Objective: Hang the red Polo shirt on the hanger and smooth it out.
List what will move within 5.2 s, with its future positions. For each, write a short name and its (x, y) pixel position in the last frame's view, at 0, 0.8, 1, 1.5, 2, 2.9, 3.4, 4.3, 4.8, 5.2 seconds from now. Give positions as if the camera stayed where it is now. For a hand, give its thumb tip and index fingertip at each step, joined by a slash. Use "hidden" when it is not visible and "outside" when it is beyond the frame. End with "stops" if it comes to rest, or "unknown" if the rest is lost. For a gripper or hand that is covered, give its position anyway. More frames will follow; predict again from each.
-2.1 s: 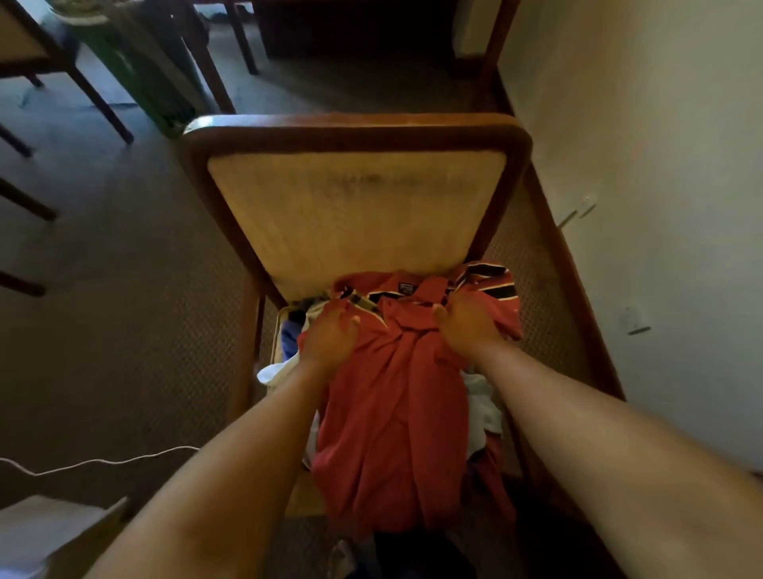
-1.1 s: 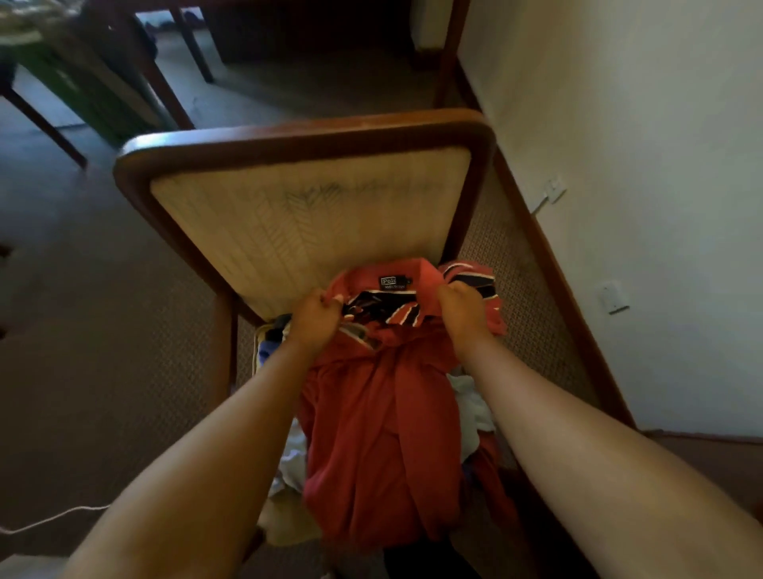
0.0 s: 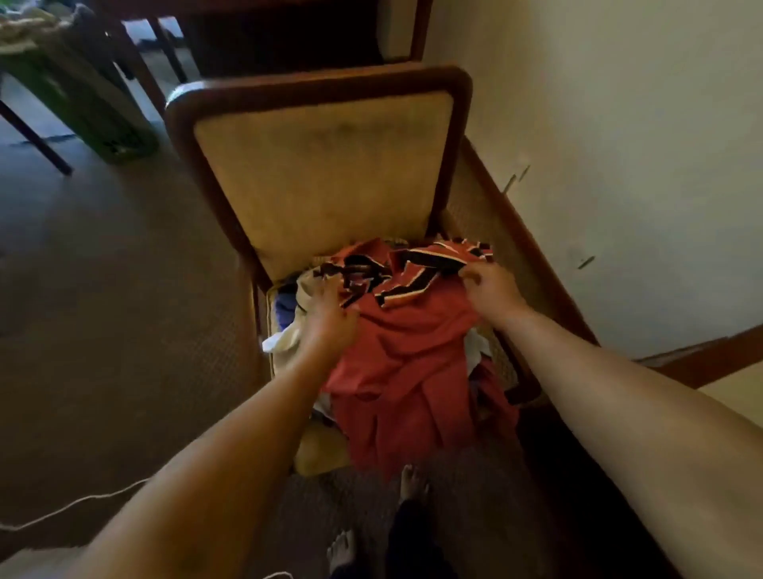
plain red polo shirt: (403, 376) (404, 369) (415, 365) outside outside outside outside outside outside outside
left hand: (352, 307)/(343, 287) (344, 327)/(350, 312) (375, 272)/(376, 264) outside outside outside outside outside outside outside
right hand: (463, 280)/(455, 284) (470, 311)/(454, 306) (526, 279)/(524, 282) unknown

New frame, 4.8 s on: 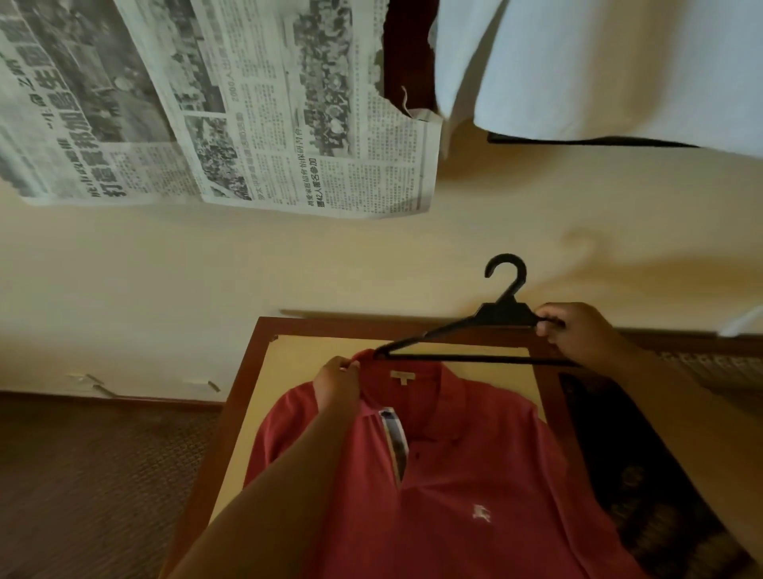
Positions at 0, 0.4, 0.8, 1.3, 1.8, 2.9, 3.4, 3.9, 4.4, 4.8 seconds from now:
plain red polo shirt: (417, 501) (414, 497) (403, 497) (419, 513) (424, 522) (414, 514) (411, 521) (416, 528) stops
black plastic hanger: (504, 315) (403, 359) (390, 364) (392, 366) (397, 372) (393, 365) stops
left hand: (352, 361)/(355, 367) (361, 359)/(366, 362) (368, 377)/(366, 365) (415, 404)/(421, 399) (422, 409)/(430, 402) (390, 406)/(397, 387) (388, 465)/(398, 462) (409, 458)/(408, 451) (410, 466)/(419, 471) (411, 463)/(417, 472)
right hand: (541, 327)/(531, 333) (438, 373)/(431, 376) (407, 378)/(423, 368) (448, 420)/(462, 416) (477, 433)/(469, 431) (439, 393)/(433, 404) (404, 466)/(427, 451) (428, 456)/(432, 467) (428, 458)/(430, 472) (431, 465)/(421, 464)

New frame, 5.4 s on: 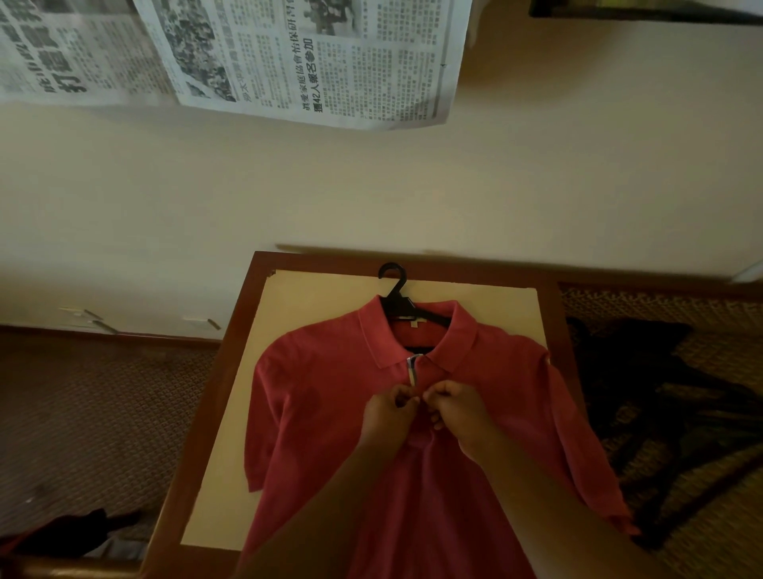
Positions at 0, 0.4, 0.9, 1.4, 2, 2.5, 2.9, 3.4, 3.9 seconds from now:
left hand: (416, 398)/(420, 399) (402, 389)/(404, 385) (408, 362)/(412, 354) (418, 360)/(411, 355) (409, 355)/(417, 361) (407, 357)/(414, 363) (408, 358)/(414, 362) (414, 365)/(415, 358) (413, 354)/(418, 353)
right hand: (428, 398)/(423, 401) (433, 390)/(424, 393) (424, 364)/(430, 374) (435, 360)/(434, 372) (428, 358)/(426, 362) (421, 361)/(416, 356) (425, 361)/(415, 360) (419, 361)/(414, 358) (425, 359)/(417, 364)

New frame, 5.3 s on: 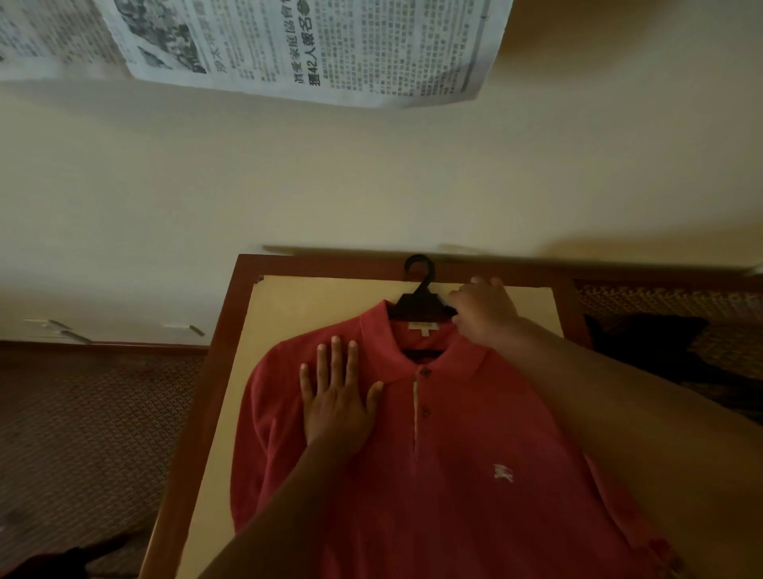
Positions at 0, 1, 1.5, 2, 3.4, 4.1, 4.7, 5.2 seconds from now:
plain red polo shirt: (423, 466) (441, 486) (467, 515) (464, 508) (419, 509) (401, 525) (409, 524) (402, 526)
left hand: (380, 380)/(348, 339) (516, 424)/(492, 376) (502, 463)/(477, 422) outside/(382, 530) (188, 452)/(194, 460) (187, 454)/(196, 464) (168, 454)/(165, 455) (164, 464)/(148, 423)
right hand: (454, 311)/(450, 302) (610, 438)/(614, 435) (659, 471)/(650, 442) (531, 543)/(539, 496) (280, 458)/(322, 405) (289, 444)/(321, 402) (289, 446)/(320, 403) (271, 440)/(298, 391)

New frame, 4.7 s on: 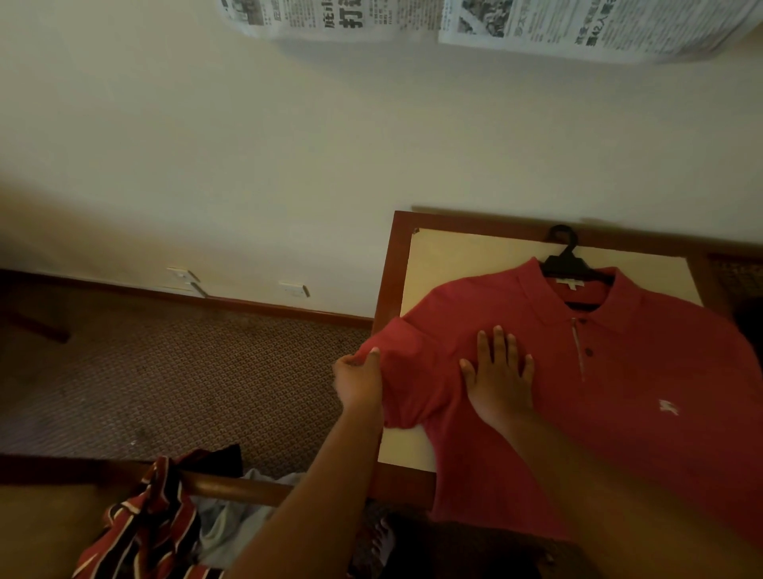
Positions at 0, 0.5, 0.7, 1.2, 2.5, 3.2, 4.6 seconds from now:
plain red polo shirt: (587, 418) (585, 416) (584, 411) (584, 411) (594, 387) (672, 406) outside
black plastic hanger: (568, 264) (568, 264) (568, 264) (568, 264) (575, 267) (705, 239) outside
left hand: (373, 349)/(359, 355) (369, 356)/(354, 325) (411, 355)/(400, 326) (501, 309)/(473, 287) (531, 274)/(516, 268) (616, 245)/(606, 234) outside
right hand: (463, 357)/(484, 329) (450, 350)/(465, 317) (455, 349)/(469, 318) (563, 292)/(567, 272) (624, 276)/(625, 281) outside unknown

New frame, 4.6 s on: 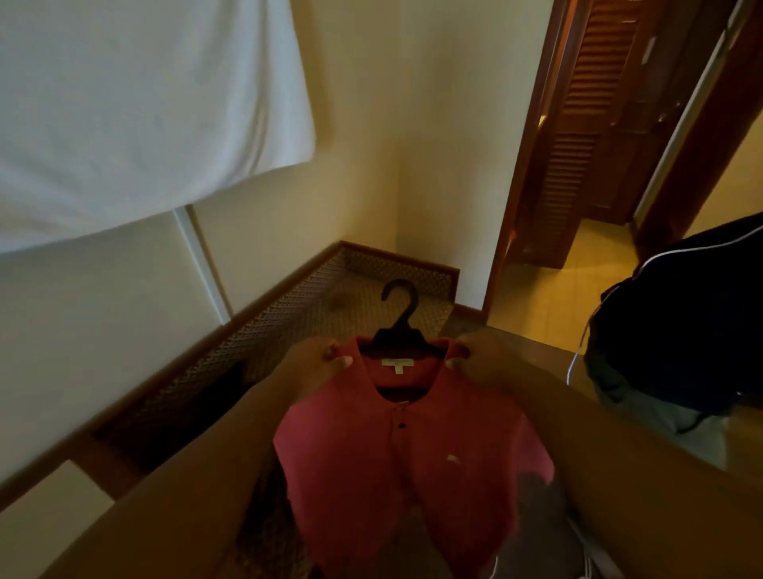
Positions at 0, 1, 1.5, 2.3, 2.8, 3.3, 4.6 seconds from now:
plain red polo shirt: (405, 460) (476, 304) (529, 252) (586, 215) (631, 194) (651, 179) (603, 122)
black plastic hanger: (399, 340) (492, 236) (547, 201) (609, 171) (647, 155) (666, 143) (589, 103)
left hand: (348, 357)/(342, 356) (463, 238)/(459, 242) (522, 203)/(519, 205) (589, 170)/(586, 173) (628, 156)/(624, 159) (649, 145)/(645, 147) (583, 107)/(578, 109)
right hand: (449, 359)/(445, 358) (517, 252)/(520, 254) (565, 215)/(569, 215) (623, 182)/(625, 184) (661, 162)/(662, 162) (680, 149)/(681, 150) (596, 107)/(597, 107)

